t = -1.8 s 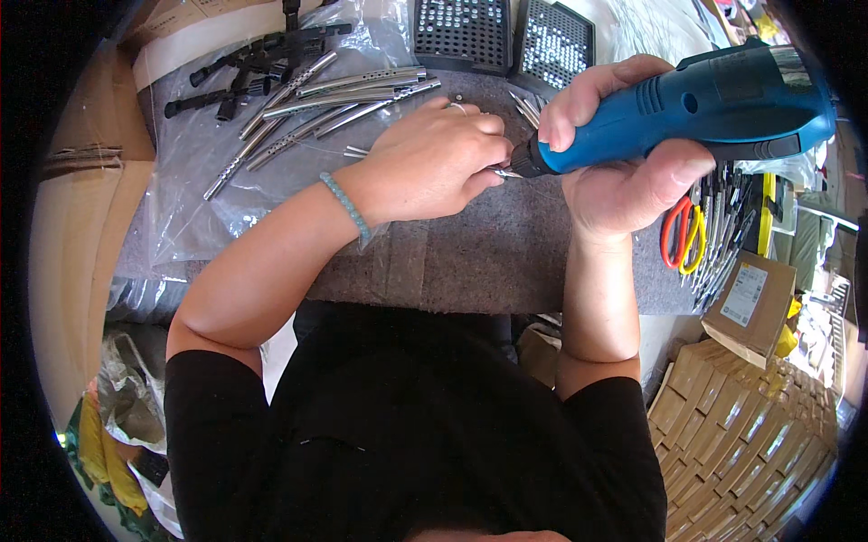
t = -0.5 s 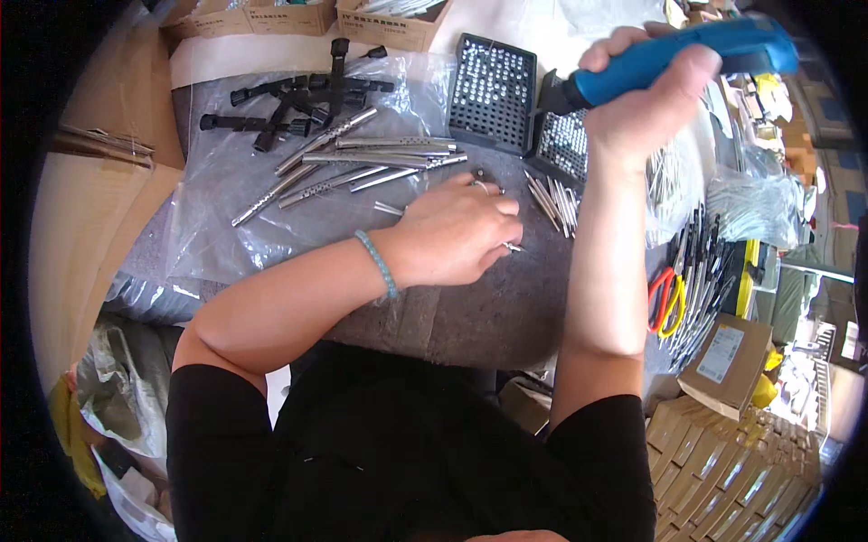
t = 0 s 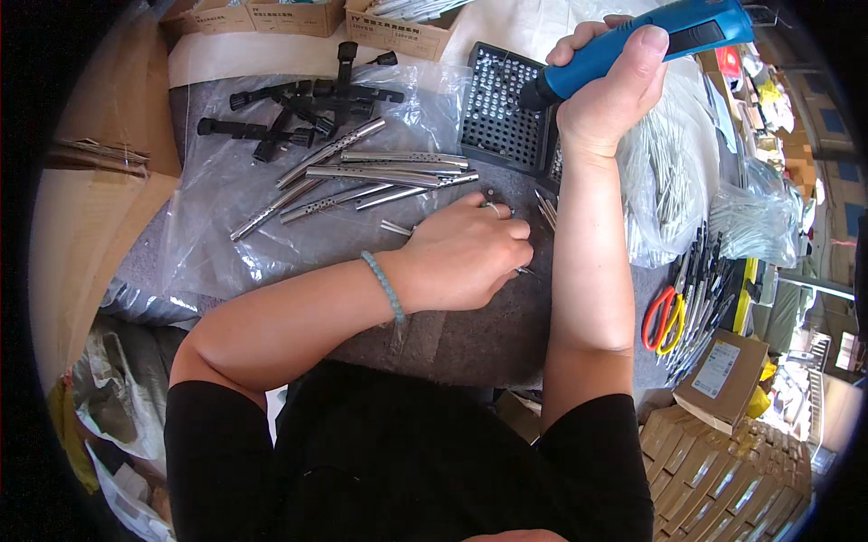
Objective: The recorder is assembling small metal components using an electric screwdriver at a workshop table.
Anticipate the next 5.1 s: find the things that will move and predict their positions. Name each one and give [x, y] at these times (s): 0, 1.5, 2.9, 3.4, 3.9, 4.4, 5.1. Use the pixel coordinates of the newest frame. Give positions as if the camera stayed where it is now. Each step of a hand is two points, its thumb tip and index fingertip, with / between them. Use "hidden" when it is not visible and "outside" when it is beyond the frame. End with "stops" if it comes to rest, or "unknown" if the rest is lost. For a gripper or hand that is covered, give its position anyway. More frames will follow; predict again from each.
blue electric screwdriver: [631, 51] [674, 269] [755, 235] hidden hidden hidden hidden
perforated steel tube: hidden [514, 238] [521, 265] [462, 222] [505, 204] [475, 288] [484, 301]
black plastic handle piece: hidden hidden hidden [248, 113] [237, 133] [348, 178] [370, 204]
black plastic handle piece: hidden hidden hidden [271, 150] [310, 261] stops
right hand: [658, 35]/[612, 25] [723, 265]/[639, 161] [765, 143]/[728, 97] [489, 221]/[502, 198] [508, 246]/[518, 209] [469, 307]/[473, 281] [484, 319]/[489, 301]

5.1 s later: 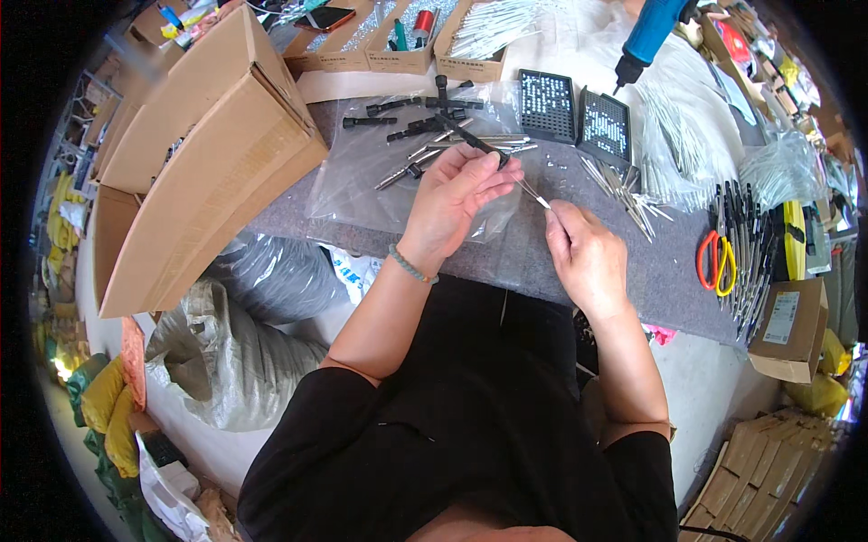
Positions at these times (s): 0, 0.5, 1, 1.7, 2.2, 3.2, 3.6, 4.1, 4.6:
perforated steel tube: [549, 209] [550, 222] [578, 200] [599, 189] [600, 203] [732, 224] [617, 208] [607, 208] [609, 208]
black plastic handle piece: [473, 140] [487, 143] [512, 143] [526, 151] [539, 157] [529, 159] [534, 150] [546, 158] [546, 163]
left hand: [487, 158]/[490, 159] [504, 157]/[504, 159] [531, 159]/[536, 162] [555, 163]/[554, 150] [559, 176]/[568, 164] [544, 177]/[551, 165] [548, 166]/[558, 161] [561, 176]/[571, 170] [561, 180]/[571, 178]
right hand: [551, 220]/[553, 211] [554, 238]/[552, 216] [584, 216]/[580, 193] [599, 197]/[598, 184] [601, 209]/[600, 198] [756, 189]/[750, 186] [615, 216]/[617, 205] [603, 216]/[606, 203] [608, 218]/[611, 200]

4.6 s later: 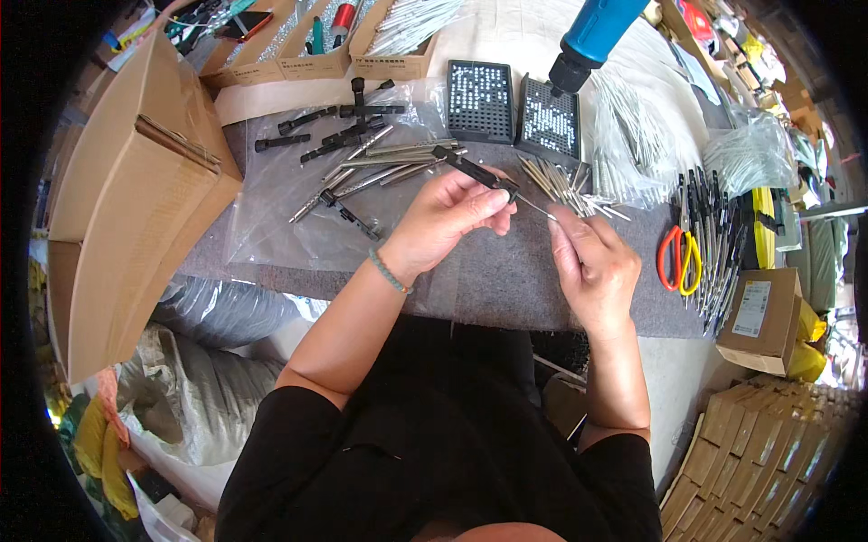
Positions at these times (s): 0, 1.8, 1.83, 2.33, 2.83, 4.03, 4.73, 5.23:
perforated steel tube: [553, 220] [515, 201] [513, 201] [509, 197] [506, 197] [510, 201] [519, 203] [733, 271]
black plastic handle piece: [476, 172] [482, 159] [481, 158] [474, 155] [471, 155] [469, 157] [479, 153] [740, 239]
left hand: [494, 193]/[507, 187] [491, 177]/[511, 181] [490, 177]/[512, 180] [487, 175]/[508, 179] [487, 177]/[508, 182] [487, 184]/[507, 179] [490, 179]/[514, 175] [499, 210]/[513, 183]
right hand: [553, 231]/[555, 211] [511, 214]/[509, 205] [511, 213]/[509, 205] [509, 208]/[501, 200] [509, 209]/[500, 203] [506, 210]/[516, 195] [510, 214]/[520, 200] [720, 266]/[731, 259]

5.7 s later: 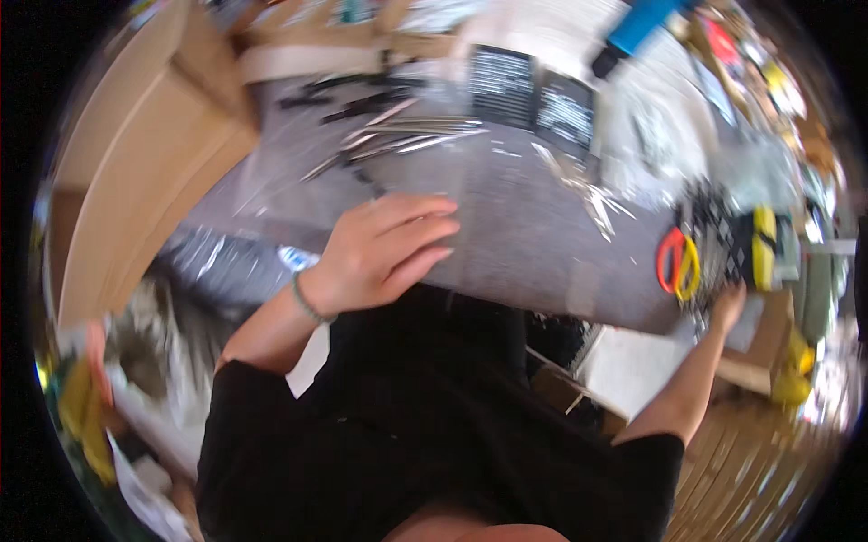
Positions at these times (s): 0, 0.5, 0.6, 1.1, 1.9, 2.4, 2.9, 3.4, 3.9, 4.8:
black plastic handle piece: [364, 176] [364, 176] [364, 176] [413, 136] [414, 189] [416, 178] [414, 159] [437, 104] [438, 103] [424, 90]
thin flat metal strips: hidden hidden hidden hidden hidden [632, 115] [616, 190] [485, 121] [487, 117] [516, 109]
left hand: [435, 247]/[447, 223] [332, 173]/[327, 146] [336, 168]/[330, 145] [384, 153]/[399, 126] [406, 198]/[415, 188] [405, 182]/[416, 171] [448, 157]/[456, 152] [474, 111]/[487, 115] [477, 108]/[490, 111] [447, 97]/[458, 82]
right hand: [744, 295]/[750, 287] [434, 178]/[439, 158] [396, 178]/[404, 166] [447, 149]/[446, 128] [627, 137]/[631, 137] [639, 118]/[647, 116] [638, 184]/[623, 185] [503, 153]/[495, 153] [510, 147]/[511, 145] [531, 143]/[532, 139]

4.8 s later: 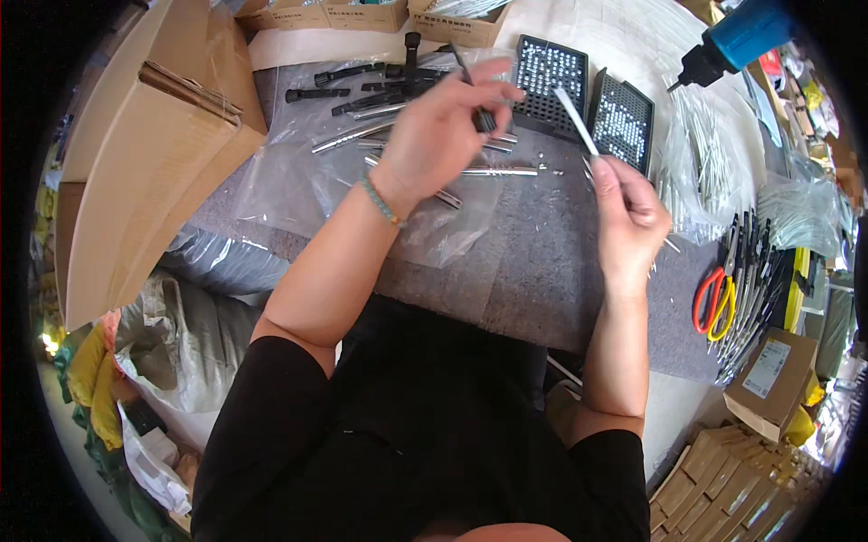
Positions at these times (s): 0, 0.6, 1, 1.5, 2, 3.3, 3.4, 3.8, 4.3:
black plastic handle piece: [471, 89] [368, 104] stops
thin flat metal strips: [578, 123] [595, 125] [533, 152] [562, 163] hidden hidden hidden [476, 108] [484, 104]
perforated steel tube: hidden [503, 115] [445, 80] [499, 105] [521, 143] [525, 137] [528, 139] [530, 152] [542, 157]
left hand: [499, 103]/[512, 82] [504, 130]/[494, 134] [415, 63]/[439, 61] [481, 92]/[493, 85] [520, 136]/[530, 131] [507, 120]/[518, 115] [516, 126]/[527, 121] [534, 164]/[548, 148] [534, 145]/[546, 127]
right hand: [591, 168]/[592, 161] [608, 166]/[611, 158] [559, 190]/[564, 179] [568, 185]/[574, 176] [542, 192]/[563, 153] [561, 186]/[574, 162] [559, 194]/[572, 170] [546, 190]/[548, 178] [548, 190]/[559, 167]

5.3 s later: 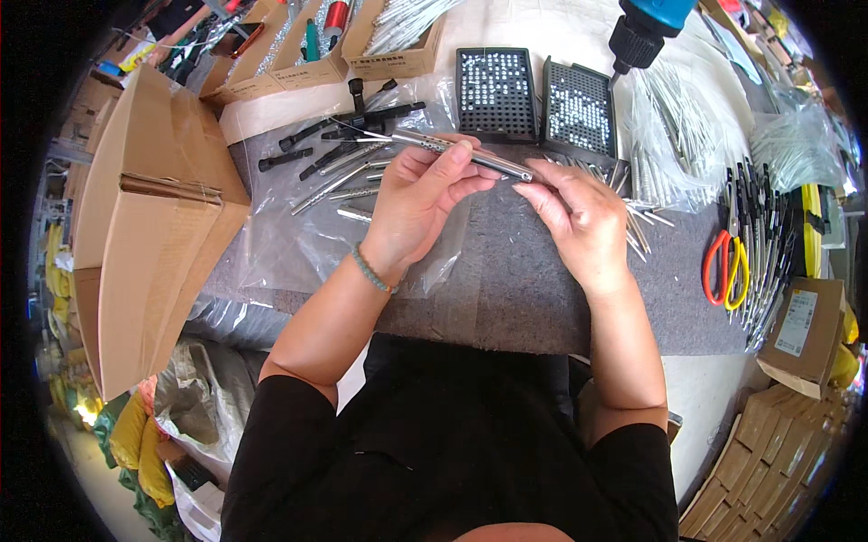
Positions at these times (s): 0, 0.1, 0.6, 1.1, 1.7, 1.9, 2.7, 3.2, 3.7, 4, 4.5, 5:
thin flat metal strips: [372, 137] [374, 138] [367, 139] [450, 163] [420, 200] [414, 213] [412, 224] stops
perforated steel tube: [462, 154] [465, 156] [454, 154] [521, 191] [521, 225] [522, 226] [519, 223] [534, 228] stops
short metal rod: hidden hidden hidden hidden hidden hidden hidden [581, 209] [568, 235] [555, 232] [544, 230] [545, 230]
left hand: [456, 150]/[472, 144] [457, 151]/[474, 144] [440, 143]/[458, 133] [456, 221]/[449, 198] [520, 236]/[525, 221] [517, 236]/[522, 220] [522, 233]/[528, 214] [524, 237]/[542, 221] stops
right hand: [522, 194]/[530, 168] [525, 193]/[535, 167] [508, 185]/[520, 165] [564, 229]/[575, 215] [540, 242]/[546, 223] [541, 241]/[547, 223] [566, 226]/[572, 208] [587, 234]/[583, 194] [590, 246]/[593, 236] [574, 241]/[576, 231] [553, 240]/[560, 227] [557, 244]/[561, 224]

